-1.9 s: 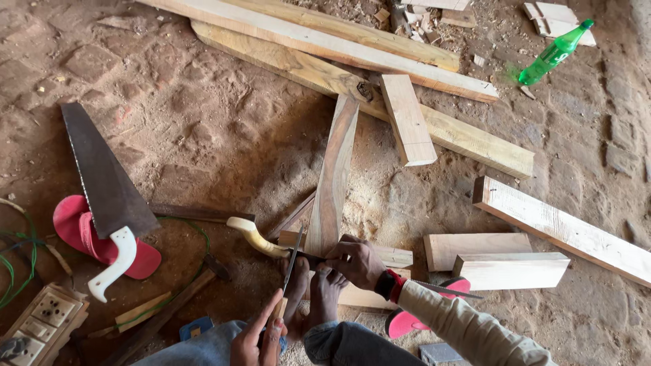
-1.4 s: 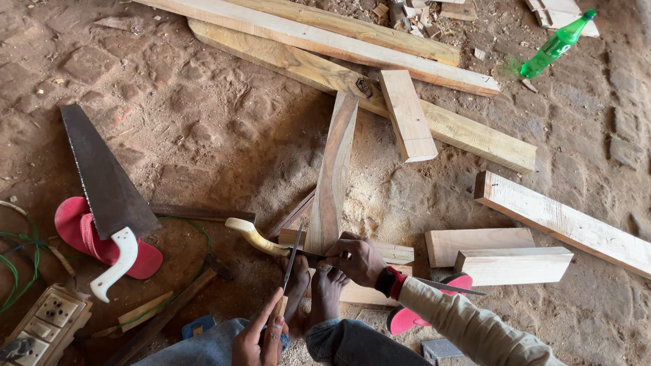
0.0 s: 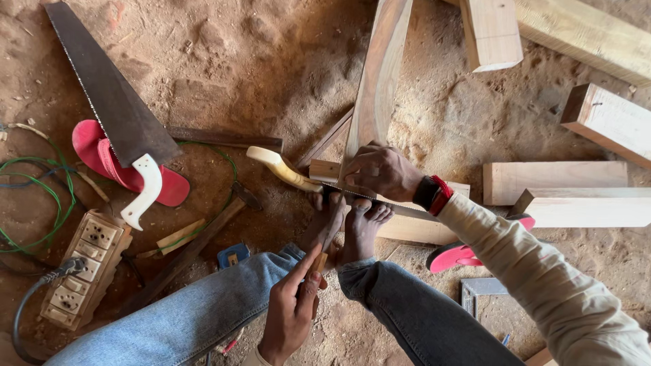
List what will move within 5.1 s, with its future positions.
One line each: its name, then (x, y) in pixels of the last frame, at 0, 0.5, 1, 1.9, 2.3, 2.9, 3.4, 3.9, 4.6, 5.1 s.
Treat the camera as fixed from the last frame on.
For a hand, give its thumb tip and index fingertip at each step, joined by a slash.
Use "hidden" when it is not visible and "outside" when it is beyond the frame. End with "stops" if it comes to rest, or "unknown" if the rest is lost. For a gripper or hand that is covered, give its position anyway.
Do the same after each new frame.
metal file with wooden handle: (329, 234) (339, 223) (335, 233) (340, 218) (352, 202) (350, 199) (348, 207) (341, 214) (335, 215) (339, 203)
left hand: (315, 277)/(317, 248) (324, 262)/(328, 236) (318, 275)/(322, 249) (320, 268)/(326, 241) (335, 244)/(339, 219) (334, 242)/(338, 216) (332, 244)/(335, 218) (326, 250)/(331, 226) (316, 265)/(319, 237) (321, 247)/(325, 220)
right hand: (350, 183)/(345, 176) (361, 177)/(361, 171) (353, 186)/(355, 186) (363, 171)/(363, 167) (371, 156)/(375, 153) (372, 152)/(375, 148) (369, 157)/(371, 156) (363, 162)/(365, 159) (360, 169)/(361, 165) (367, 156)/(368, 153)

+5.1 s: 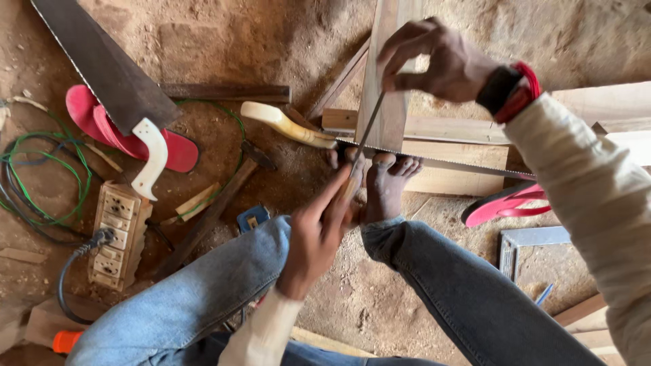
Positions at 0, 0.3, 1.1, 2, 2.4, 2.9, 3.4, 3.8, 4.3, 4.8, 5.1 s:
metal file with wooden handle: (359, 155) (355, 180) (350, 166) (357, 158) (345, 199) (348, 201) (351, 195) (366, 160) (368, 152) (380, 139) (354, 203)
left hand: (342, 205)/(344, 176) (336, 223)/(339, 194) (331, 215)/(335, 186) (341, 199)/(343, 172) (328, 233)/(330, 204) (331, 241)/(335, 209) (335, 245)/(338, 215) (347, 214)/(351, 183) (350, 202)/(353, 173) (362, 188)/(365, 155) (336, 249)/(340, 219)
right hand: (390, 95)/(392, 91) (377, 122)/(379, 120) (382, 109)/(385, 104) (384, 98)/(387, 93) (367, 126)/(371, 127) (378, 136)/(379, 131) (377, 132)/(380, 129) (388, 101)/(391, 99) (392, 96)/(394, 89) (404, 83)/(404, 79) (381, 143)/(380, 137)

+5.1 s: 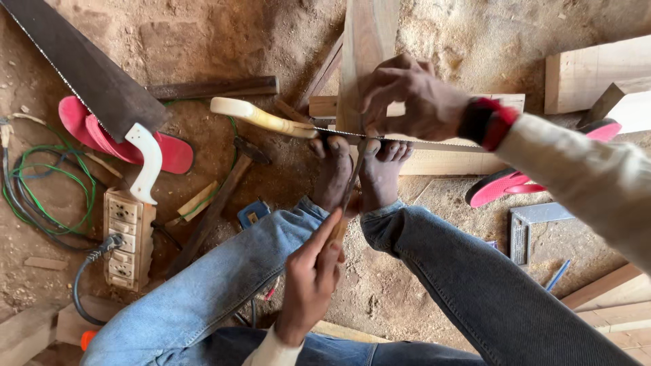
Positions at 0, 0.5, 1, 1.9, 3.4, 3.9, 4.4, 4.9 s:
metal file with wooden handle: (350, 191) (351, 188) (362, 168) (375, 127) (359, 185) (358, 188) (362, 180) (366, 162)
left hand: (334, 239)/(337, 208) (339, 236)/(341, 205) (344, 224)/(347, 192) (360, 179)/(362, 148) (346, 228)/(348, 196) (347, 234)/(351, 203) (348, 235)/(350, 201) (349, 224)/(352, 193)
right hand: (374, 127)/(373, 120) (379, 122)/(382, 118) (389, 105)/(391, 99) (393, 69)/(390, 63) (379, 128)/(379, 119) (384, 125)/(383, 117) (389, 122)/(388, 115) (390, 102)/(386, 93)

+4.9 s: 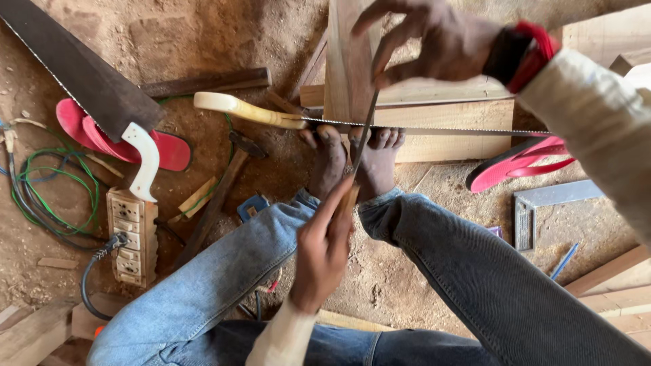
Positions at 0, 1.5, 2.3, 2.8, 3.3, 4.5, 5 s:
metal file with wooden handle: (360, 150) (373, 117) (353, 164) (361, 135) (370, 111) (353, 139) (357, 127)
left hand: (345, 215)/(347, 183) (355, 179)/(358, 149) (337, 221)/(341, 190) (343, 200)/(348, 172) (351, 179)/(353, 148) (339, 203)/(341, 173) (339, 195)/(339, 165)
right hand: (382, 88)/(378, 78) (391, 64)/(387, 51) (380, 98)/(378, 92) (384, 70)/(382, 62) (388, 59)/(385, 51) (377, 75)/(376, 70) (378, 64)/(376, 56)

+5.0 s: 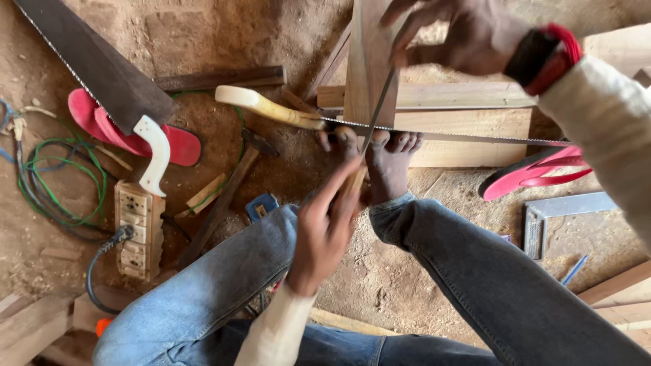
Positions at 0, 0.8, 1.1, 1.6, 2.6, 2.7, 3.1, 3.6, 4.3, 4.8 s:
metal file with wooden handle: (371, 129) (360, 164) (366, 146) (368, 134) (379, 110) (374, 125) (367, 125) (362, 134) (358, 132) (359, 123)
left hand: (350, 197)/(352, 167) (343, 215)/(346, 187) (348, 199)/(351, 172) (351, 193)/(354, 164) (360, 168)/(364, 139) (354, 185)/(359, 156) (352, 178)/(356, 152) (347, 191)/(350, 163) (341, 185)/(346, 158) (343, 177)/(344, 153)
right hand: (395, 67)/(393, 59) (381, 109)/(383, 103) (392, 85)/(395, 79) (392, 76)/(393, 71) (404, 52)/(407, 48) (397, 63)/(400, 60) (391, 68)/(395, 64) (381, 79)/(379, 75) (382, 67)/(382, 66) (381, 61)/(385, 59)

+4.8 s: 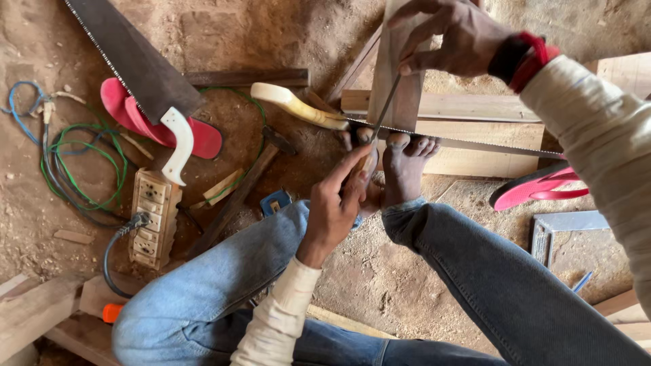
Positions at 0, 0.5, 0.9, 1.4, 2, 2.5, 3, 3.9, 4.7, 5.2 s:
metal file with wooden handle: (377, 128) (375, 120) (330, 192) (326, 177) (345, 174) (352, 171) (377, 181) (378, 183) (387, 158) (386, 160)
narrow saw with yellowish curved handle: (413, 133) (413, 133) (413, 133) (423, 132) (389, 128) stops
left hand: (359, 178)/(362, 155) (361, 169)/(363, 139) (317, 241)/(319, 211) (322, 238)/(318, 204) (340, 233)/(335, 202) (346, 230)/(340, 198) (362, 233)/(364, 202) (362, 237)/(366, 205) (370, 212)/(372, 183) (370, 207)/(376, 180)
right hand: (402, 71)/(406, 69) (405, 64)/(401, 61) (388, 126)/(384, 100) (449, 140)/(451, 133) (414, 133)/(415, 126) (422, 137)/(423, 131) (399, 112)/(397, 110) (397, 129)/(403, 119) (401, 102)/(406, 99) (406, 99)/(410, 99)

